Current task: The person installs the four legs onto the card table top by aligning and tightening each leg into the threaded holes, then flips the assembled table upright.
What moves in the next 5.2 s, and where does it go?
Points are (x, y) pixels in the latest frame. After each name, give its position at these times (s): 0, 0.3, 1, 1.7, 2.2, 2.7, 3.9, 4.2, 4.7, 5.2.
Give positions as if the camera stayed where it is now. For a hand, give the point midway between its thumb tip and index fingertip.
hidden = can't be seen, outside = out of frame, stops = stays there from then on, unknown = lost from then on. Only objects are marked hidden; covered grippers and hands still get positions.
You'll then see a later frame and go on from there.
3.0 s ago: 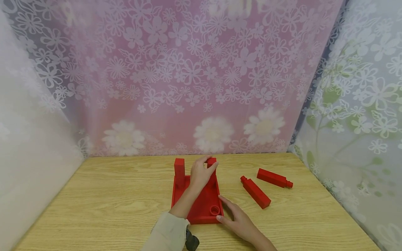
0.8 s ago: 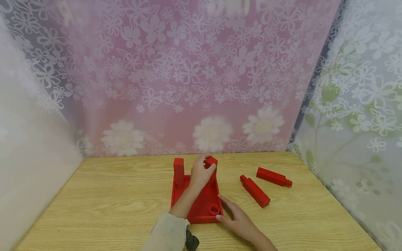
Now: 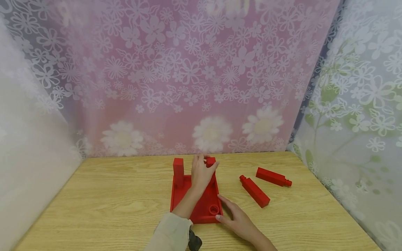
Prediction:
red square table leg: (255, 191) (255, 191) (255, 191) (255, 191) (253, 191) (252, 189) (238, 186) (224, 188) (207, 195) (194, 206)
left hand: (219, 160) (219, 160) (218, 159) (194, 180) (184, 195) (182, 201) unknown

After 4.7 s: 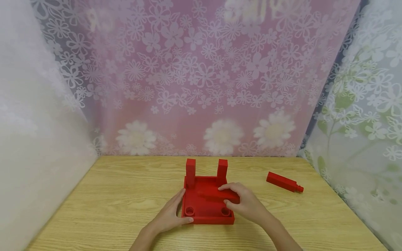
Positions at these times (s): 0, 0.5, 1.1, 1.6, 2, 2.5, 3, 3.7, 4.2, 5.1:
red square table leg: (220, 195) (208, 206) (202, 206) (197, 199) (191, 201) stops
right hand: (225, 195) (216, 202) (210, 204) (200, 192) (192, 191) (192, 187) (188, 190) stops

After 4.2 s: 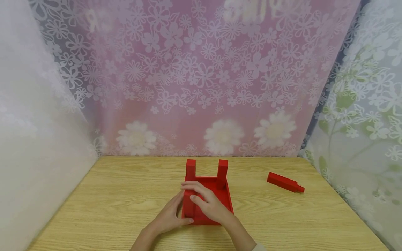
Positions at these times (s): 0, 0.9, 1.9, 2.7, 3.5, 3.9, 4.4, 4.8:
right hand: (189, 191) (189, 191) (192, 192) (193, 192) (189, 191) (189, 191) (190, 190) (206, 182)

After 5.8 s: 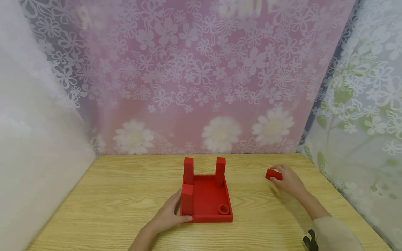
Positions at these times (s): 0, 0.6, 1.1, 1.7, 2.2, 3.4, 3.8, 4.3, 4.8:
red square table leg: (283, 178) (280, 180) (278, 184) (265, 181) (253, 178) (232, 186) (227, 193) (226, 198) (226, 199)
right hand: (274, 173) (278, 176) (274, 172) (266, 169) (257, 167) (239, 177) (234, 185) (231, 191) (230, 193)

